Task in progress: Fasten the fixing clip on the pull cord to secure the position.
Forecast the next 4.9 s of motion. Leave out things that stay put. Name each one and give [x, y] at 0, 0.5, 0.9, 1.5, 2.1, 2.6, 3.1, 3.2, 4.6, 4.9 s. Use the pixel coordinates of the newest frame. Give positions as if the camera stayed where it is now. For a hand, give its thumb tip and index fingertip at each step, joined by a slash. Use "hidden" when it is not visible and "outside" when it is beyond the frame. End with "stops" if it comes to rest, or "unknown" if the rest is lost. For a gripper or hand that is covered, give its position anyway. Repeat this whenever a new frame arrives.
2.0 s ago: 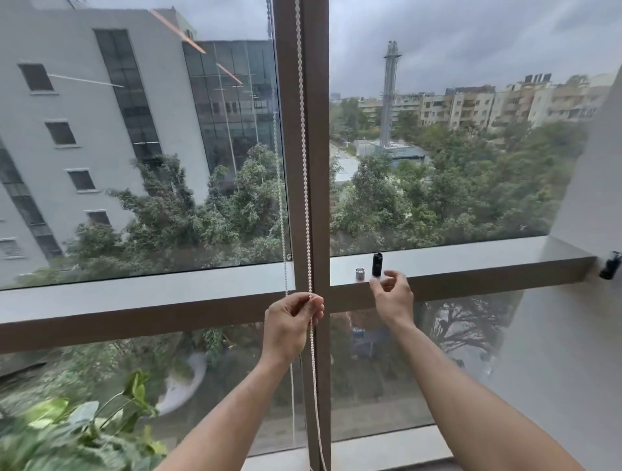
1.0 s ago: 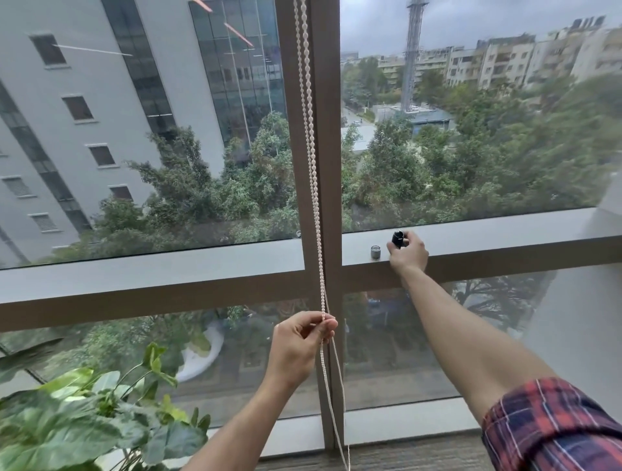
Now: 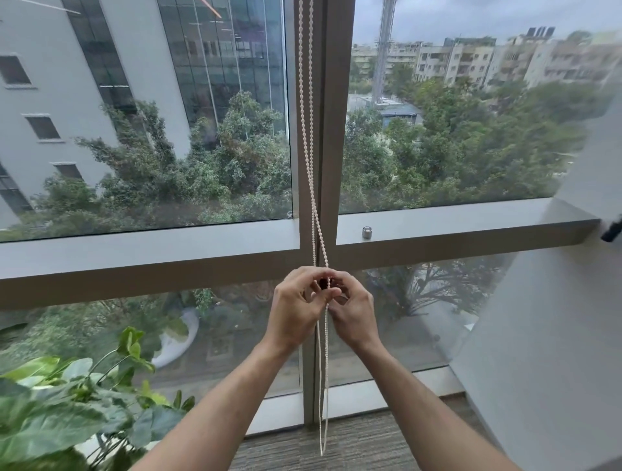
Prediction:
black cord clip body: [324, 284] [311, 300] [303, 302] [321, 286] [323, 275] stops
small translucent grey clip cap: [366, 233] [366, 233] [366, 233] [366, 233] [366, 232] [358, 244] [344, 264] [344, 266] [326, 273] [328, 264]
white beaded pull cord loop: [321, 238] [315, 245] [309, 248] [321, 236] [321, 228] [320, 228] [321, 229] [321, 231] [318, 231] [315, 230]
left hand: [337, 291]/[334, 272] [325, 308]/[320, 280] [316, 318]/[313, 287] [333, 301]/[330, 274] [333, 292]/[330, 266] [333, 292]/[329, 266] [335, 293]/[329, 265] [336, 293]/[329, 266] [338, 292]/[337, 269] [337, 289]/[336, 264]
right hand: [323, 290]/[322, 278] [313, 305]/[316, 291] [310, 316]/[314, 302] [359, 259]/[363, 250] [359, 235]/[366, 229] [349, 248]/[358, 239] [339, 271]/[340, 253] [338, 274]/[337, 251] [326, 272]/[323, 262] [327, 266]/[325, 252]

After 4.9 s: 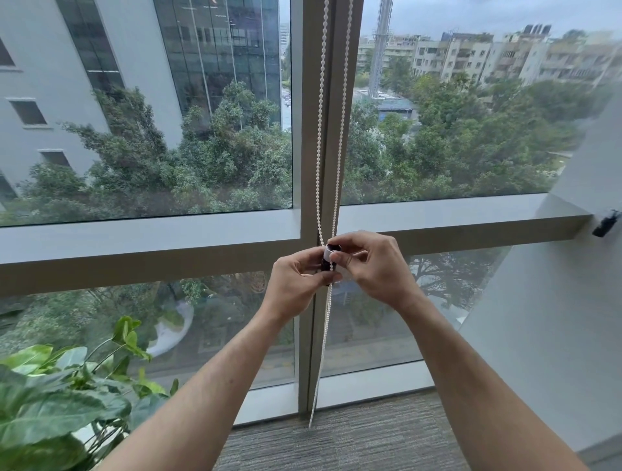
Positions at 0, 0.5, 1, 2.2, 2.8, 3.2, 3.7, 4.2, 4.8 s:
black cord clip body: [328, 263] [330, 266] [329, 268] [326, 274] stops
small translucent grey clip cap: [331, 253] [330, 255] [325, 249] [323, 248] [320, 249] [320, 248] [320, 248] [319, 250] [321, 254]
left hand: [340, 277]/[339, 253] [340, 276]/[342, 255] [336, 269]/[337, 253] [330, 267]/[335, 251] [329, 268]/[333, 252] [328, 270]/[331, 253] [329, 271]/[330, 254] [332, 272]/[330, 254] [334, 275]/[334, 259]
right hand: [331, 254]/[329, 241] [331, 256]/[328, 244] [334, 268]/[322, 236] [329, 292]/[317, 236] [332, 265]/[317, 239] [325, 247]/[317, 238] [327, 245]/[320, 238] [326, 246]/[317, 238] [335, 252]/[321, 245]

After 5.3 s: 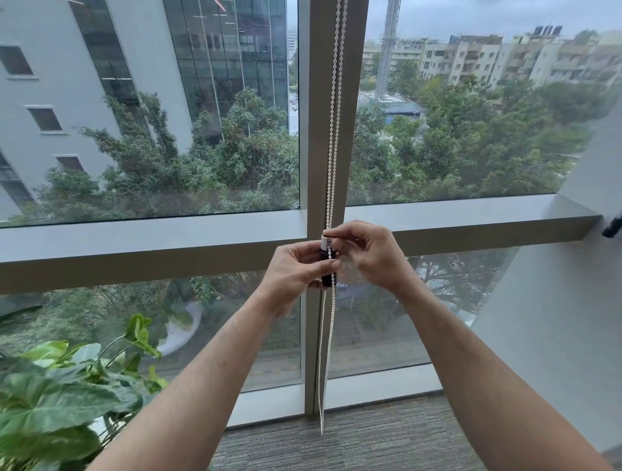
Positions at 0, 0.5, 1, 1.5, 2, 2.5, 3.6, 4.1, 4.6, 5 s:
black cord clip body: [328, 269] [330, 268] [328, 269] [324, 268] [325, 272] [324, 283] [336, 336] [342, 390] [346, 447] outside
small translucent grey clip cap: [327, 242] [329, 240] [326, 243] [323, 245] [320, 253] [324, 271] hidden [333, 390] [336, 447] outside
white beaded pull cord loop: [329, 214] [328, 213] [328, 213] [327, 216] [334, 217] [330, 227] [324, 267] [303, 303] [318, 340] [309, 360]
left hand: [340, 267]/[339, 248] [342, 265]/[342, 249] [339, 265]/[339, 249] [335, 262]/[337, 248] [332, 269]/[331, 254] [332, 293]/[332, 269] [325, 313]/[319, 297] [304, 361]/[302, 359] [312, 416]/[310, 419] [318, 427]/[317, 429]
right hand: [334, 241]/[326, 231] [338, 240]/[329, 230] [336, 248]/[321, 231] [331, 286]/[318, 236] [322, 287]/[315, 240] [342, 260]/[346, 244] [319, 339]/[325, 326] [319, 394]/[328, 384] [321, 451]/[331, 443] outside/[345, 469]

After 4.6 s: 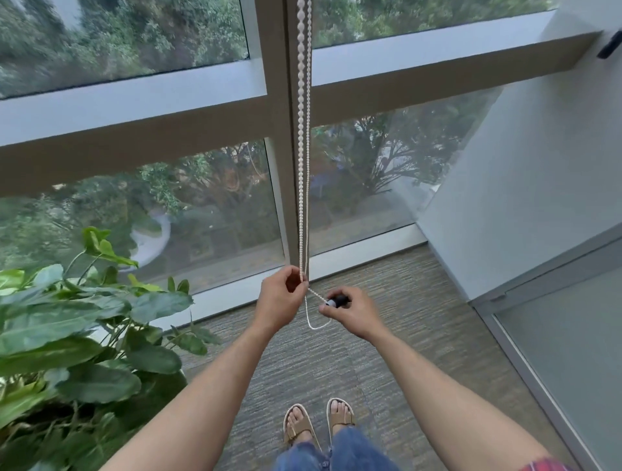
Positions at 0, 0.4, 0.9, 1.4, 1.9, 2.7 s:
black cord clip body: [340, 301] [353, 317] [350, 323] [336, 333] [326, 335] [309, 304]
small translucent grey clip cap: [331, 303] [345, 319] [345, 324] [332, 333] [324, 333] hidden
white beaded pull cord loop: [301, 214] [294, 236] [301, 258] [301, 281] [307, 281] [287, 248]
left hand: [306, 283]/[304, 286] [312, 292]/[312, 293] [319, 296]/[320, 295] [314, 308]/[313, 307] [317, 307]/[316, 304] [311, 307]/[311, 300]
right hand: [319, 309]/[327, 301] [333, 324]/[340, 317] [335, 326]/[343, 318] [325, 333]/[333, 332] [318, 331]/[321, 335] [314, 307]/[310, 291]

